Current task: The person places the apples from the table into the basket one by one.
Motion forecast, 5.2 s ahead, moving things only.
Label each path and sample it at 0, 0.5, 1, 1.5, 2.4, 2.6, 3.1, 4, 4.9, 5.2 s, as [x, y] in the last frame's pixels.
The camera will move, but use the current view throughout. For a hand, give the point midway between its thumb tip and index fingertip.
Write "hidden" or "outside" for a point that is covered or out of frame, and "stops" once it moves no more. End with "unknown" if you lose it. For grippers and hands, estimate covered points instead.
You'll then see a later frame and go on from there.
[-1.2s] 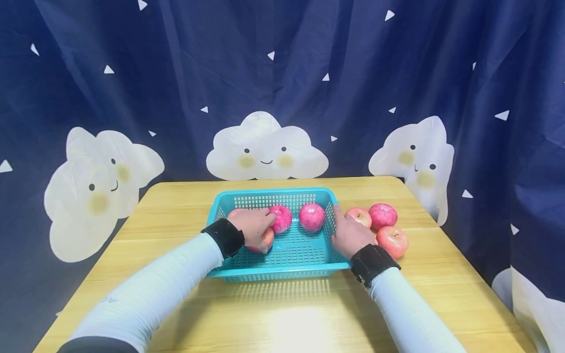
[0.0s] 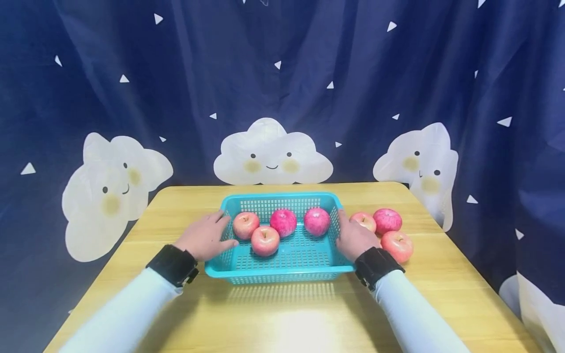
left hand: [232, 230] [241, 247] unknown
right hand: [340, 222] [340, 222] [339, 221] [338, 220] [342, 218] [347, 219] [352, 234] [354, 248] [354, 255] [352, 255]

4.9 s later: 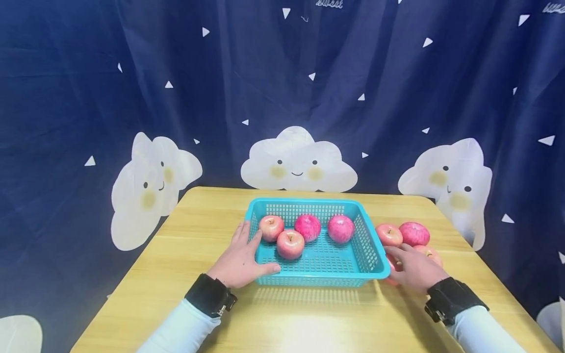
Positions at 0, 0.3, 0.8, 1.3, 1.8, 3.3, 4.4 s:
red-pink apple: [395, 272] [395, 271] [397, 266] [397, 258] [397, 246] [349, 233] [332, 240]
right hand: [379, 263] [377, 264] [382, 261] [389, 253] [388, 243] [344, 234] [327, 242]

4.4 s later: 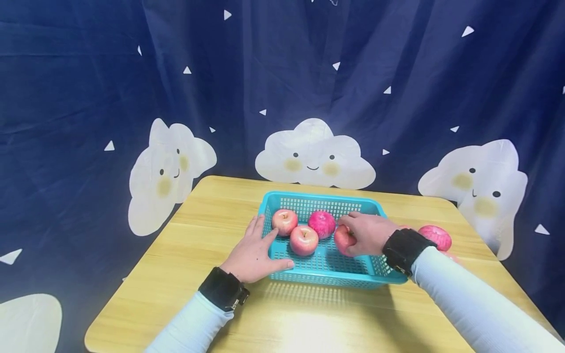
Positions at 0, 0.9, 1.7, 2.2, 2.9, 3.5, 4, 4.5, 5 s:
right hand: [342, 241] [337, 242] [335, 242] [334, 243] [339, 236] [346, 232] [354, 229] [365, 225] [386, 220]

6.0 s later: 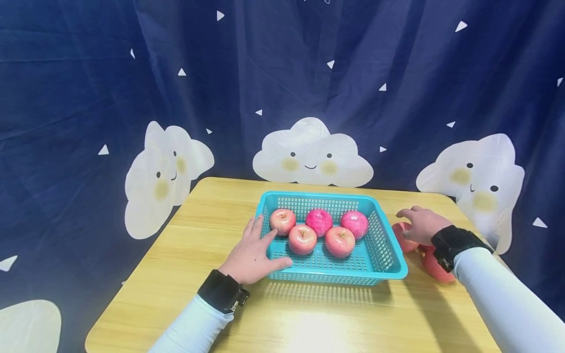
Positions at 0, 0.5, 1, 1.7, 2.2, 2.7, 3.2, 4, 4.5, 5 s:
right hand: [400, 228] [401, 230] [400, 232] [398, 233] [396, 234] [393, 232] [392, 234] [386, 236] [382, 229] [382, 232]

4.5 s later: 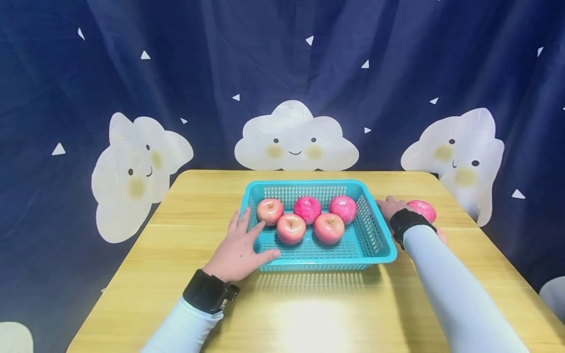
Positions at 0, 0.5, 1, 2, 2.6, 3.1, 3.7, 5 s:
pale red apple: hidden hidden hidden [396, 198] [374, 206] [361, 223] [356, 237] [350, 246]
right hand: [371, 213] [371, 217] [377, 220] [389, 200] [367, 207] [354, 225] [349, 242] [345, 249]

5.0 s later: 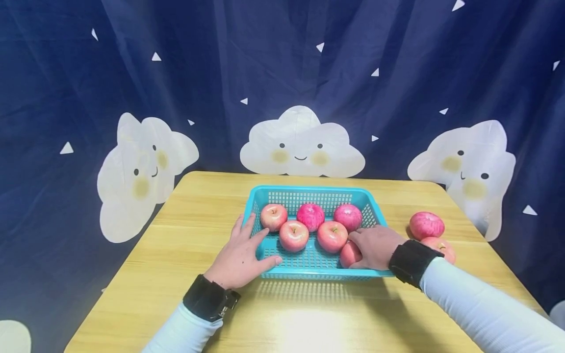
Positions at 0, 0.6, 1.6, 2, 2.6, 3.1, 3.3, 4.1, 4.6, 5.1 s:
right hand: [349, 258] [351, 260] [355, 246] [366, 232] [391, 221] [410, 229] [413, 234] [420, 244] [419, 249] [417, 252]

